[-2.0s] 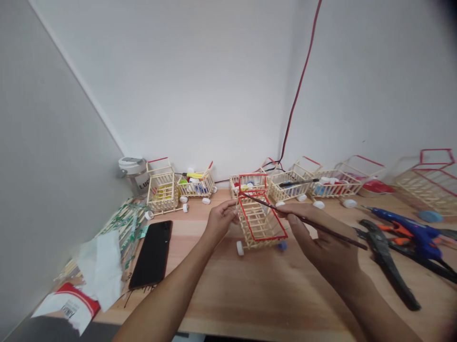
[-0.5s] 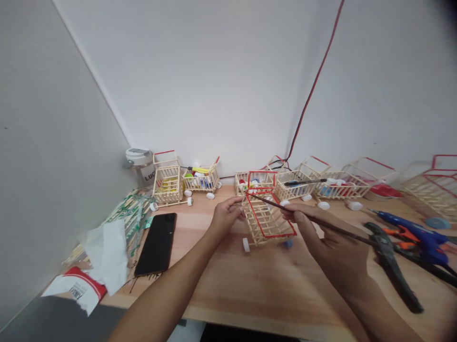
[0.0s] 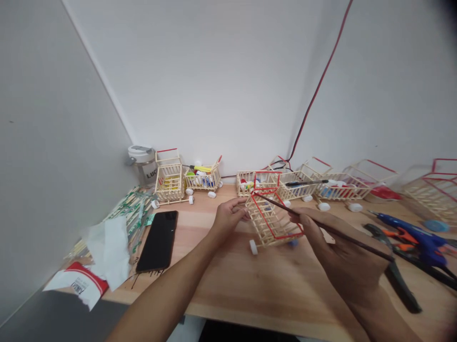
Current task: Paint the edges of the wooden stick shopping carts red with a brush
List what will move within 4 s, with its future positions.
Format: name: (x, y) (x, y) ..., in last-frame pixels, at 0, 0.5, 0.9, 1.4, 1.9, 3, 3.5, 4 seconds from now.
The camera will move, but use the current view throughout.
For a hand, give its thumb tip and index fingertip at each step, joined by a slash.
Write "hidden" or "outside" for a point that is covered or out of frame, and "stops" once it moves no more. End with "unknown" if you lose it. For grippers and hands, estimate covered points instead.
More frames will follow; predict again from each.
long thin paintbrush: (321, 225) (319, 205) (322, 206) (347, 210) (350, 215) (354, 212) (327, 208) (348, 204)
right hand: (300, 220)/(296, 211) (316, 203)/(306, 198) (318, 205)/(310, 200) (346, 209)/(334, 202) (347, 215)/(334, 209) (352, 211)/(338, 203) (324, 206)/(314, 199) (339, 202)/(326, 193)

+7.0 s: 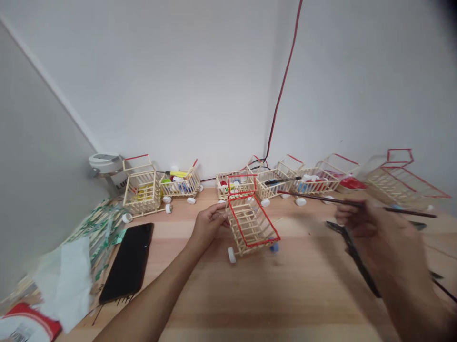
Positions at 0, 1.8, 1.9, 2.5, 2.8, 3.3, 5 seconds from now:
long thin paintbrush: hidden hidden (298, 204) (297, 203) (300, 208) (297, 205) (348, 216)

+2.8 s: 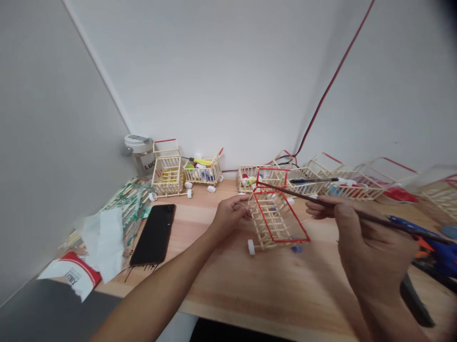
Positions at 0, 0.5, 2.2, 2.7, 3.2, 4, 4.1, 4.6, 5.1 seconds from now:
long thin paintbrush: (347, 209) (347, 205) (412, 226) outside outside (455, 196) (448, 195) hidden hidden
right hand: (338, 208)/(322, 197) (335, 202)/(319, 191) (417, 228)/(397, 211) outside outside unknown

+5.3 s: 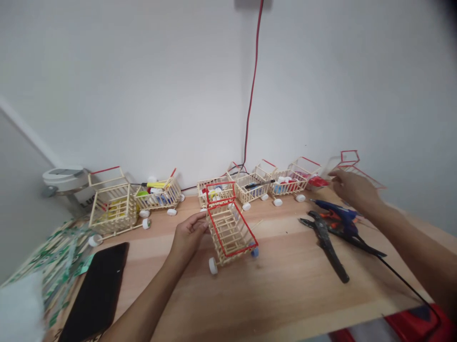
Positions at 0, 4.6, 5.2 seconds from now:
wooden stick cart with red rim and blue wheels: (231, 229) outside (427, 200)
left hand: (211, 223)/(212, 213) (260, 227)/(267, 227) (252, 233)/(258, 234)
right hand: (325, 181)/(328, 177) outside (440, 211)/(448, 214)

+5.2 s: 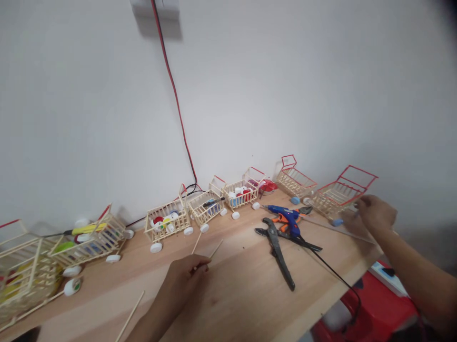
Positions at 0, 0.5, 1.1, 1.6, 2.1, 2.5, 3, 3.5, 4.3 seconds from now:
left hand: (203, 266)/(212, 264) (200, 263)/(208, 262) (196, 265)/(205, 259) (199, 269)/(206, 267) (183, 278)/(180, 291) (140, 282)/(117, 309) (146, 280)/(126, 313) (146, 278)/(125, 308) (144, 280)/(144, 283)
right hand: (352, 200)/(358, 200) (350, 199)/(355, 198) (355, 204)/(360, 201) (370, 228)/(362, 230) (221, 247)/(221, 259) (181, 254)/(196, 267) (188, 259)/(205, 271) (191, 254)/(201, 265) (199, 242)/(201, 239)

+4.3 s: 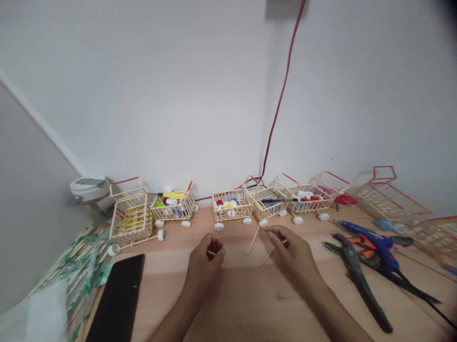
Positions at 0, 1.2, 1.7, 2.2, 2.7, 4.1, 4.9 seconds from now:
wooden stick cart holding a blue item: (271, 203) (271, 203) (271, 203) (271, 203) (267, 204) (251, 260) (248, 263)
black pen: (279, 200) (279, 200) (279, 200) (279, 200) (279, 200) (265, 242) (136, 203)
left hand: (223, 250)/(222, 252) (230, 269)/(236, 279) (230, 269)/(235, 278) (230, 267)/(234, 275) (226, 264)/(234, 262) (241, 255)/(248, 248) (139, 210)/(138, 202)

